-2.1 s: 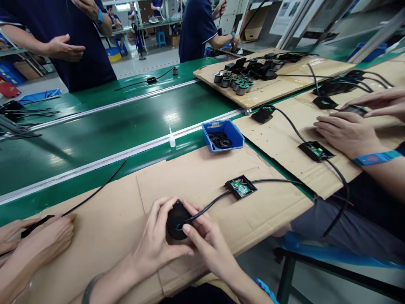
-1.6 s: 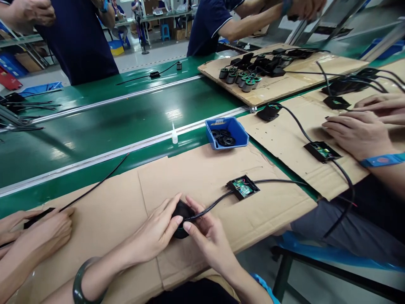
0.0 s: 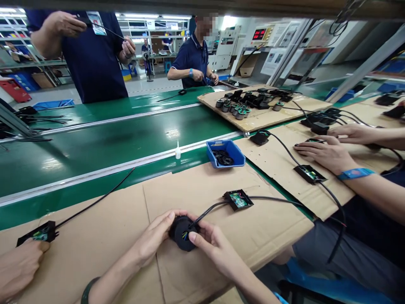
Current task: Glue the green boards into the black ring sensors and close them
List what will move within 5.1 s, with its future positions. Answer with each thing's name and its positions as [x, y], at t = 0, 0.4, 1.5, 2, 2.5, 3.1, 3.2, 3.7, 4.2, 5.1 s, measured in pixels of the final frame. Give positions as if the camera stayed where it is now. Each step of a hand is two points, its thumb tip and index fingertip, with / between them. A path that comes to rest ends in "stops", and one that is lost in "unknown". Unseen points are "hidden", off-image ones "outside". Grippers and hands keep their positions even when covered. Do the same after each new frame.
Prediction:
left hand: [177, 211]/[189, 215] [189, 229]/[191, 218] [189, 225]/[191, 228] [189, 221]/[194, 226] [190, 230]/[193, 229] [189, 224]/[193, 224] [187, 225]/[191, 224] [191, 228]/[193, 228] stops

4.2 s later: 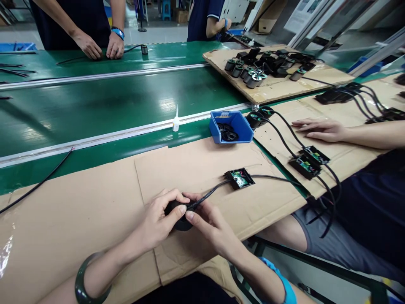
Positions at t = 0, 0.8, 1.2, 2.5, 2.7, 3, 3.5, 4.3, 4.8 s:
left hand: [186, 205]/[188, 206] [186, 209]/[192, 206] [187, 209]/[190, 207] [185, 211]/[189, 206] [185, 214]/[187, 209] [185, 214]/[186, 212] [185, 215]/[188, 214] [185, 216]/[188, 217] [189, 203]/[191, 204]

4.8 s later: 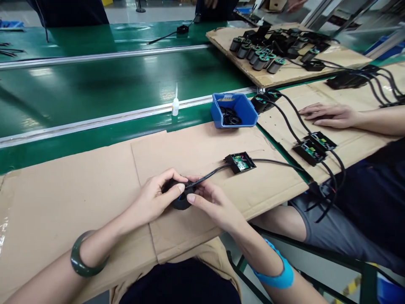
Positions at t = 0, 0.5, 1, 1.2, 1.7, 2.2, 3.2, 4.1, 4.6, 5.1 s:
black capped ring sensor with cable and circuit box: [180, 193] [180, 193] [179, 194] [179, 193] [179, 191] [180, 191] [180, 191] [178, 191] [173, 186] outside
left hand: [186, 185]/[188, 186] [186, 183]/[187, 185] [184, 187]/[188, 183] [184, 186]/[189, 183] [182, 181]/[190, 179] [176, 170]/[189, 179] [179, 173]/[185, 180] [185, 198]/[183, 181] [183, 205]/[180, 181] outside
right hand: [186, 196]/[182, 181] [184, 192]/[181, 180] [184, 192]/[181, 180] [183, 192]/[181, 181] [183, 187]/[180, 179] [184, 187]/[181, 180] [183, 188]/[180, 179] [199, 194]/[193, 185] [264, 159]/[264, 162] [147, 146]/[148, 148]

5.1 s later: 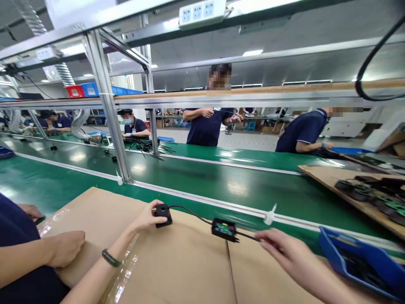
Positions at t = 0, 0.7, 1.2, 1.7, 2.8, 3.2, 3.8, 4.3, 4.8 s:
black capped ring sensor with cable and circuit box: [163, 215] [130, 203] hidden hidden hidden hidden hidden hidden hidden
black ring sensor with green board, cable and circuit box: outside outside outside outside [260, 299] [257, 303] [254, 285] [255, 295] [258, 299]
small white glue bottle: [270, 217] [270, 217] [270, 217] [270, 217] [270, 217] [270, 217] [275, 215] [327, 290] outside
left hand: [167, 220]/[163, 208] [158, 197]/[158, 186] unknown
right hand: [259, 240]/[254, 241] [219, 237]/[213, 224] outside outside outside outside [267, 212]/[267, 210] [327, 290]/[317, 275] outside

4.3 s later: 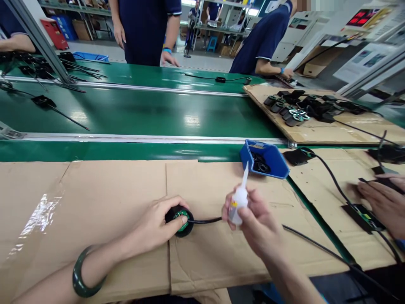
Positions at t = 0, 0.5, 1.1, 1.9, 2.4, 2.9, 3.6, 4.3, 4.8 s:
small white glue bottle: [239, 203] [239, 245] [244, 237] hidden hidden [222, 243] [219, 244] [216, 249] [244, 245]
left hand: [183, 217]/[189, 214] [187, 224]/[194, 220] [189, 225]/[198, 218] [192, 226]/[199, 222] stops
right hand: [238, 202]/[233, 188] [244, 248]/[238, 231] [255, 233]/[242, 222] unknown

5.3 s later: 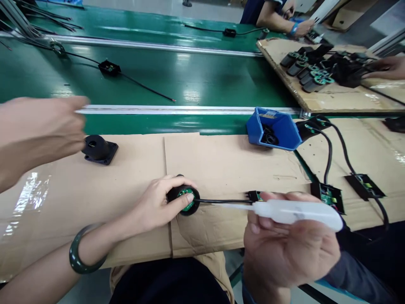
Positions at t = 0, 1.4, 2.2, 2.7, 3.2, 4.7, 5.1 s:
black ring sensor with green board, cable and circuit box: [185, 198] [191, 207] [190, 198] [194, 175] [192, 169] [199, 172] [200, 181]
small white glue bottle: [294, 213] [228, 228] [292, 180] [207, 109] [207, 106] stops
black ring cap: hidden hidden hidden hidden hidden [187, 163] [185, 176]
left hand: [193, 196]/[200, 192] [205, 240]/[207, 204] [206, 226]/[203, 192] [203, 188]/[204, 167] [196, 177]/[195, 163] [199, 168]/[200, 150] [191, 186]/[195, 163]
right hand: [303, 215]/[291, 199] [216, 232]/[229, 214] [278, 182]/[283, 171] [203, 101]/[203, 102] [251, 100]/[251, 100] [201, 185]/[215, 172] [214, 187]/[216, 183]

